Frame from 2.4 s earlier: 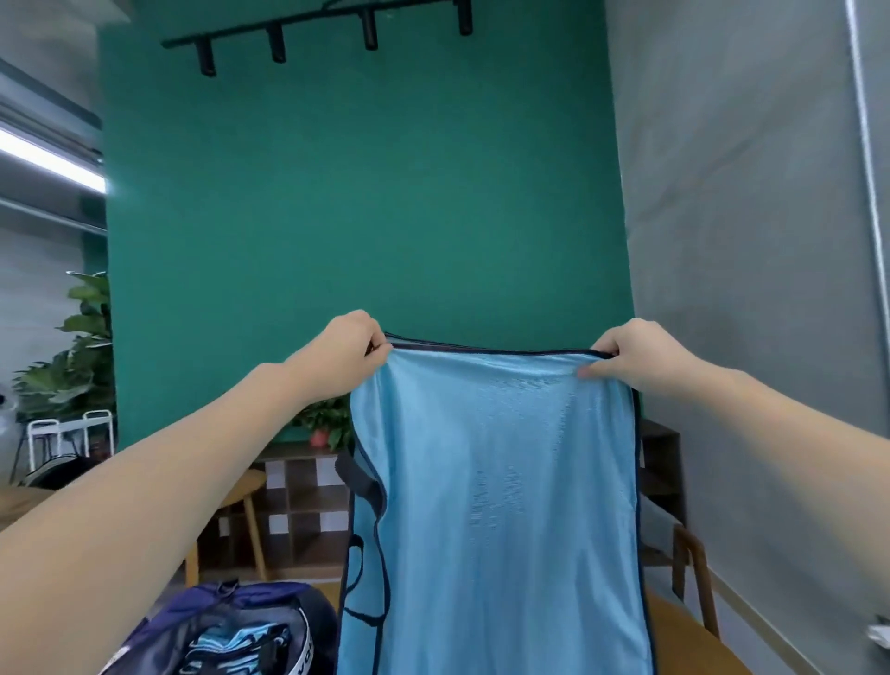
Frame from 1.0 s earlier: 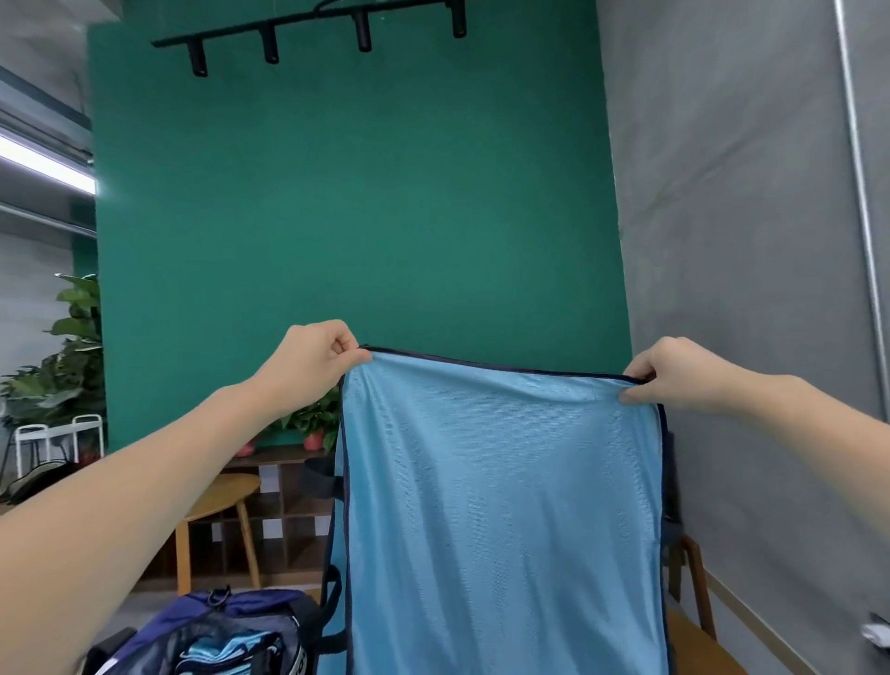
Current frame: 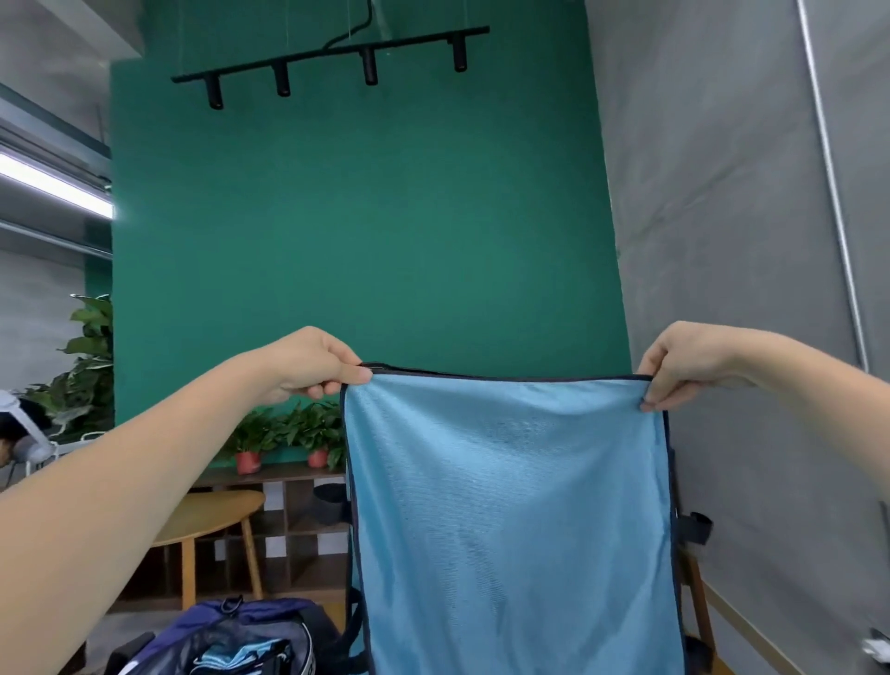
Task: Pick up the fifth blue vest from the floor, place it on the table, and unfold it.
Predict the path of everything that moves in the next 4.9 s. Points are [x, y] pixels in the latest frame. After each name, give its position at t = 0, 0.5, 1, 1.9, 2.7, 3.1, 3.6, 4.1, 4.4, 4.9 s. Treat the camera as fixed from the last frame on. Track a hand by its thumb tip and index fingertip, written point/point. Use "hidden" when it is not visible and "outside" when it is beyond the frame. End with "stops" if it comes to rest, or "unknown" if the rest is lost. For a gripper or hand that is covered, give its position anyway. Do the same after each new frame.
light blue vest with black trim: [512, 557] [525, 558] [527, 561] [500, 566] [506, 596] [483, 480] [487, 550] outside outside outside
left hand: [370, 378]/[362, 382] [369, 378]/[367, 374] [380, 405]/[386, 405] [377, 390]/[366, 391] [406, 468]/[391, 470] [386, 372]/[384, 367] [371, 562]/[378, 556] outside outside [471, 653]/[470, 631]
right hand: [653, 409]/[650, 400] [620, 382]/[648, 384] [615, 386]/[635, 390] [616, 391]/[624, 391] [584, 464]/[593, 461] [572, 366]/[568, 365] [617, 537]/[603, 540] outside outside [619, 645]/[615, 651]

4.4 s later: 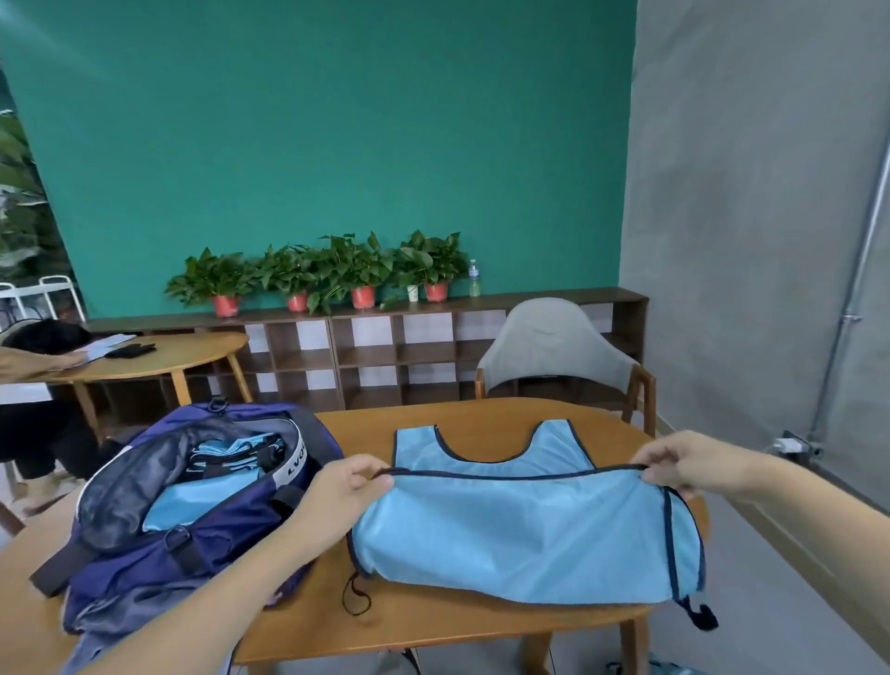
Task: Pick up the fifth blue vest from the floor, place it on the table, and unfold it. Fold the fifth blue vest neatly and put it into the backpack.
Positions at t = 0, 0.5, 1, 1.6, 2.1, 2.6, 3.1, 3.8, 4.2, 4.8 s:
light blue vest with black trim: [526, 526] [516, 518] [520, 522] [524, 521] [521, 529] [516, 522] [515, 549] [495, 541] [503, 546] [508, 548]
left hand: [394, 480]/[394, 485] [449, 440]/[448, 426] [540, 415]/[538, 408] [533, 415]/[542, 410] [544, 427]/[544, 422] [441, 487]/[431, 475] [430, 519]/[420, 492] [620, 565]/[616, 538] [641, 553]/[628, 523] [653, 557]/[636, 525]
right hand: [645, 476]/[637, 486] [580, 434]/[576, 438] [563, 419]/[560, 414] [574, 413]/[572, 411] [559, 425]/[564, 422] [581, 486]/[588, 478] [603, 502]/[609, 503] [640, 524]/[643, 528] [668, 597]/[688, 612] [672, 584]/[678, 581]

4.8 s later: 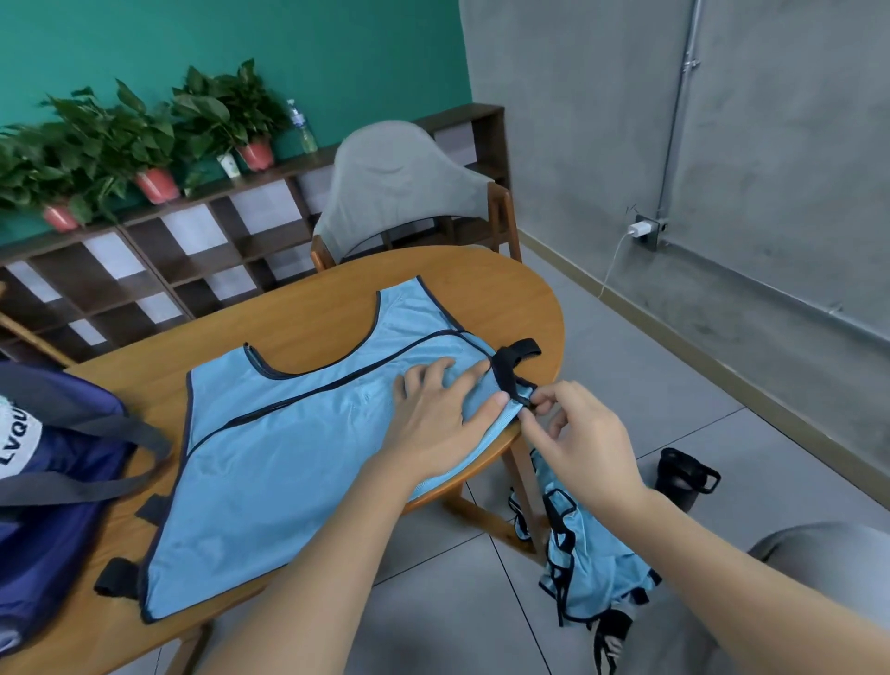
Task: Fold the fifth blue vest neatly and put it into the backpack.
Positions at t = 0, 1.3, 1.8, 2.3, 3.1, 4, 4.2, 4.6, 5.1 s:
light blue vest with black trim: [334, 445] [337, 447] [345, 440] [338, 442] [358, 443] [364, 437] [356, 437] [350, 397] [361, 405]
left hand: [502, 392]/[486, 361] [500, 360]/[468, 337] [485, 371]/[485, 348] [513, 377]/[482, 343] [299, 407]/[288, 372] [239, 432]/[214, 429] [217, 436]/[206, 436] [187, 359]/[187, 373] [199, 386]/[201, 390]
right hand: [524, 414]/[530, 408] [535, 374]/[541, 414] [538, 387]/[591, 426] [543, 431]/[545, 433] [437, 344]/[446, 332] [424, 338]/[433, 336] [423, 328]/[449, 331] [408, 271]/[413, 274] [421, 304]/[427, 310]

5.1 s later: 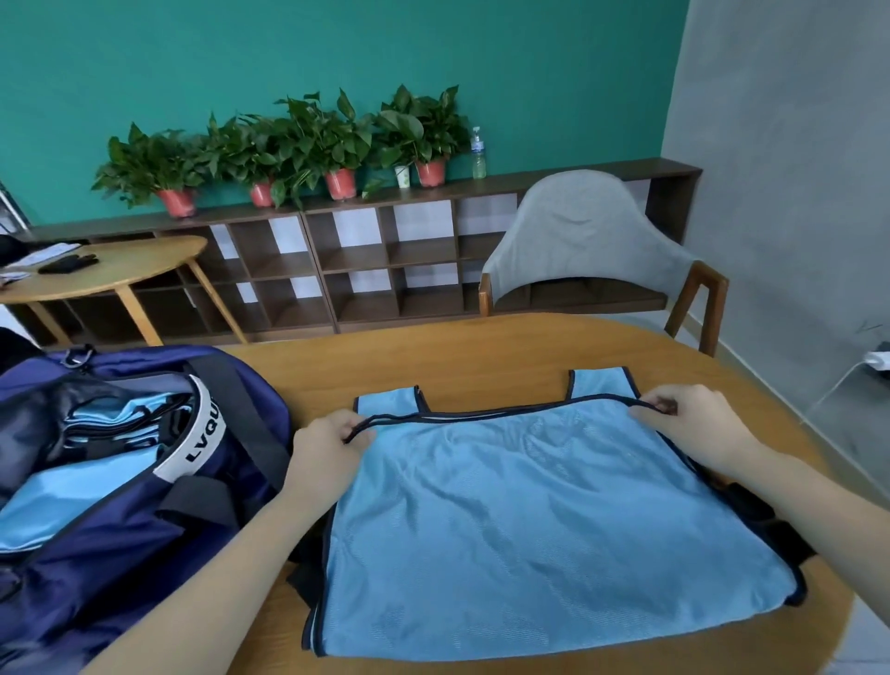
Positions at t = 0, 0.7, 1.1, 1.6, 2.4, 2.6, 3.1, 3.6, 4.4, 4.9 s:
light blue vest with black trim: [535, 518] [520, 485] [523, 493] [537, 501] [526, 481] [532, 498] [558, 569] [562, 602] [539, 565] [550, 591]
left hand: [368, 429]/[371, 437] [426, 436]/[421, 403] [470, 522]/[426, 468] [427, 414]/[425, 382] [493, 503]/[491, 477] [454, 584]/[455, 583] outside/[448, 673] outside [408, 481]/[400, 491] [410, 486]/[413, 479]
right hand: [630, 411]/[636, 422] [570, 433]/[586, 403] [589, 471]/[600, 420] [617, 444]/[673, 476] [621, 551]/[613, 511] [663, 599]/[651, 589] outside/[695, 658] outside [592, 467]/[592, 471] [597, 466]/[595, 469]

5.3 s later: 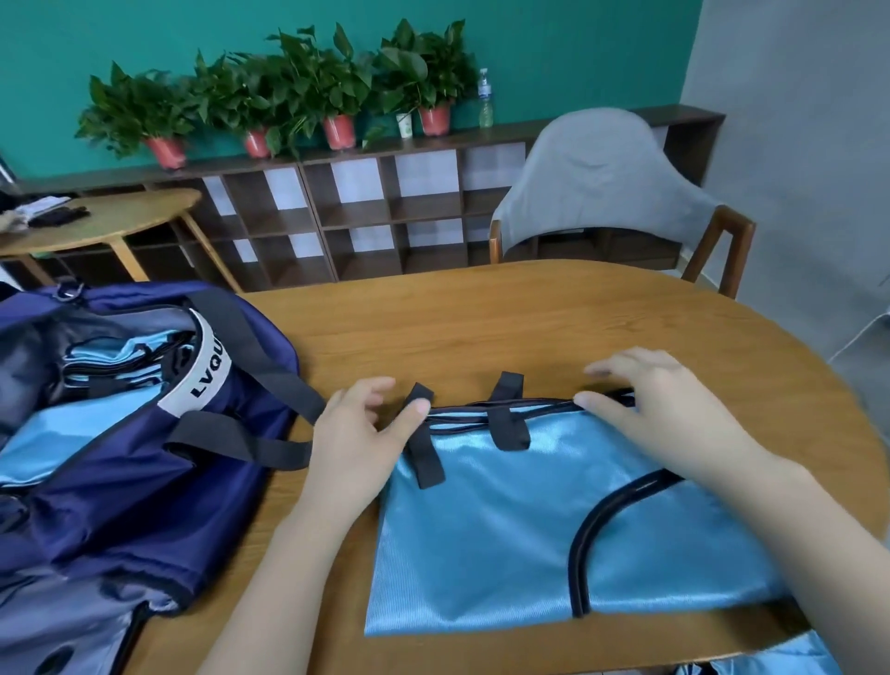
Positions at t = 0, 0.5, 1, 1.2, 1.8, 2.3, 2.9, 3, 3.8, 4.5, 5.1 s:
light blue vest with black trim: [563, 512] [564, 511] [563, 513] [565, 511] [568, 517] [566, 506] [550, 476] [533, 453] [554, 510] [627, 569] [553, 470]
left hand: [422, 401]/[401, 383] [406, 370]/[399, 357] [399, 382]/[400, 365] [423, 426]/[405, 400] [450, 406]/[419, 360] [474, 444]/[455, 401] [539, 508]/[488, 425] [476, 453]/[432, 392] outside/[544, 600] [495, 568]/[489, 546] [460, 412]/[459, 385]
right hand: [580, 400]/[581, 375] [484, 461]/[475, 416] [489, 450]/[485, 400] [503, 442]/[516, 398] [480, 426]/[507, 337] [498, 436]/[493, 402] [581, 416]/[566, 398] [593, 416]/[583, 403] outside/[621, 593] [727, 552]/[733, 546] [576, 402]/[591, 369]

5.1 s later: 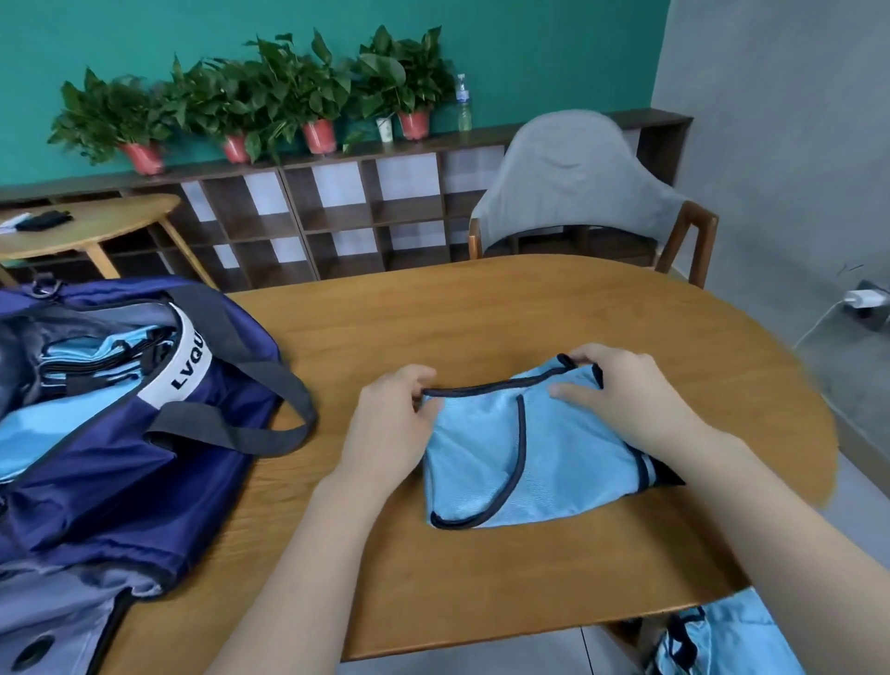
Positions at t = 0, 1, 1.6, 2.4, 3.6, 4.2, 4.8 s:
light blue vest with black trim: [528, 448] [508, 461] [512, 462] [531, 474] [501, 473] [498, 446] [337, 467]
left hand: [438, 396]/[437, 371] [450, 507]/[450, 494] [484, 556]/[484, 527] [477, 427]/[477, 417] [523, 475]/[485, 423] [456, 445]/[473, 430] [315, 494]/[305, 439]
right hand: [549, 383]/[563, 352] [541, 451]/[543, 431] [528, 562]/[520, 540] [590, 434]/[587, 411] [519, 471]/[537, 428] [549, 409]/[553, 369] [383, 477]/[383, 440]

